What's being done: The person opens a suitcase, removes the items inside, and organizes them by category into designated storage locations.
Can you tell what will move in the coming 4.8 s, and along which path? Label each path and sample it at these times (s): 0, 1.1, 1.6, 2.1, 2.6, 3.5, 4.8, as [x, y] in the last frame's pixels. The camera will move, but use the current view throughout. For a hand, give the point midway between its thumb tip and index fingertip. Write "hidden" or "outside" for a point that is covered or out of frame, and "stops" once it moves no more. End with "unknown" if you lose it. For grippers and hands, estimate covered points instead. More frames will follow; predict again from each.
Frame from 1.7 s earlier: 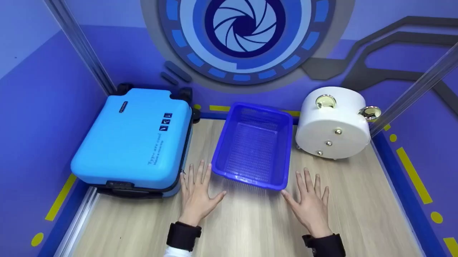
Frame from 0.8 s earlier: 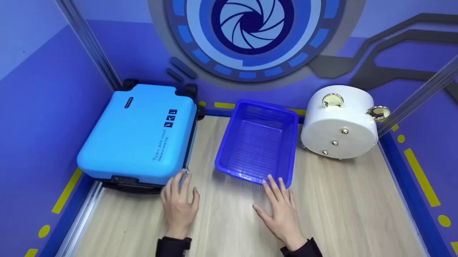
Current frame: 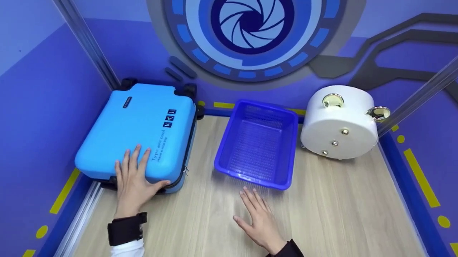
light blue hard-shell suitcase: [140, 136] [144, 141] [151, 147] [154, 150] [153, 150] [153, 150] [157, 151]
left hand: [163, 169] [179, 171] [193, 171] [197, 172] stops
right hand: [241, 206] [236, 200] [226, 189] [220, 178] [215, 175] [216, 185] [213, 197]

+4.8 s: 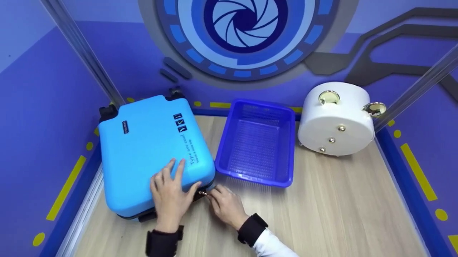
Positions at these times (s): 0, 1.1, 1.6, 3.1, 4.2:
light blue hard-shell suitcase: [154, 153] [153, 153] [148, 161] [147, 163] [157, 147]
left hand: [195, 174] [160, 185] [165, 192] [159, 196] [189, 171]
right hand: [212, 197] [215, 194] [216, 190] [206, 205] [209, 193]

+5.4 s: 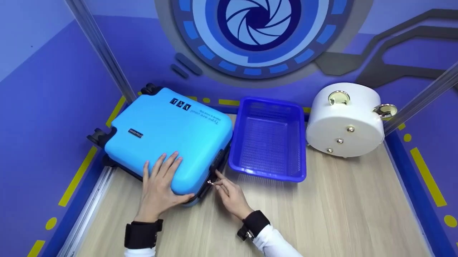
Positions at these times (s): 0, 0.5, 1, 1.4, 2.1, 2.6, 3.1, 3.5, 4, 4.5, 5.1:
light blue hard-shell suitcase: [169, 142] [171, 141] [174, 138] [177, 136] [177, 136] [177, 137] [175, 139] [172, 144] stops
left hand: [191, 179] [198, 175] [208, 168] [215, 162] [207, 166] [195, 163] [197, 166] [200, 171] [200, 170] [200, 172] [206, 197]
right hand: [218, 188] [222, 187] [226, 187] [230, 188] [229, 189] [228, 188] [231, 187] [231, 192] [217, 201] [218, 199] [215, 171]

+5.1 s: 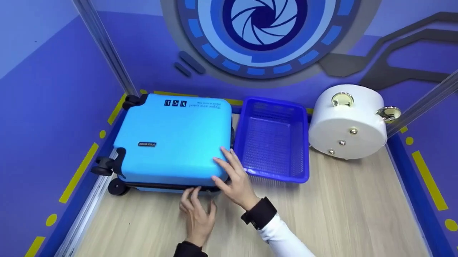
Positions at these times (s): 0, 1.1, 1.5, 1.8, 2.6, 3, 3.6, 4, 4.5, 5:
light blue hard-shell suitcase: [174, 141] [174, 141] [174, 141] [174, 141] [174, 142] [174, 142] [177, 136] [180, 131] stops
left hand: [208, 196] [208, 196] [205, 197] [197, 197] [161, 196] [161, 199] [173, 191] [188, 183] [180, 184] [158, 191]
right hand: [217, 169] [212, 171] [212, 171] [212, 171] [213, 171] [214, 171] [220, 154] [228, 141] [211, 148] [211, 147]

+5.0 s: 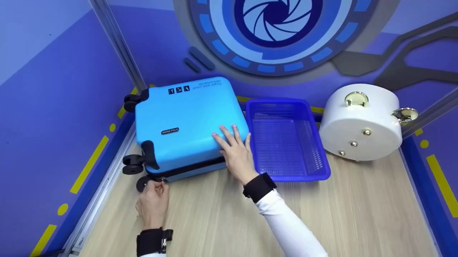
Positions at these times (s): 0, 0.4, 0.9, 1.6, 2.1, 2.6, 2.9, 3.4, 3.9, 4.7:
light blue hard-shell suitcase: [190, 127] [186, 130] [183, 135] [183, 136] [183, 135] [184, 135] stops
left hand: [166, 187] [177, 196] [196, 202] [193, 205] [188, 208] [181, 208] [175, 207] [158, 197] [174, 199] [181, 207]
right hand: [220, 144] [224, 141] [228, 137] [195, 166] [194, 167] [195, 165] [197, 165] [197, 164] [205, 158] [191, 179]

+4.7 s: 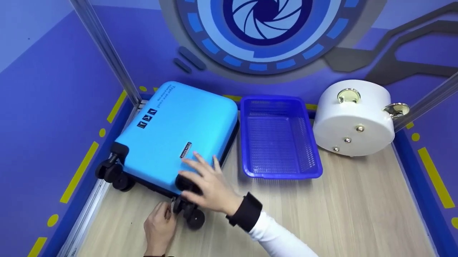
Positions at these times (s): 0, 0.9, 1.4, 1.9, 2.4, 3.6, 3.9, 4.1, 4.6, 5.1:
left hand: [176, 211] [167, 208] [153, 200] [154, 203] [167, 208] [160, 208] [152, 206] [146, 205] [146, 206] [160, 215]
right hand: [184, 183] [180, 187] [181, 188] [185, 188] [199, 186] [200, 177] [200, 177] [200, 177] [203, 178] [217, 173]

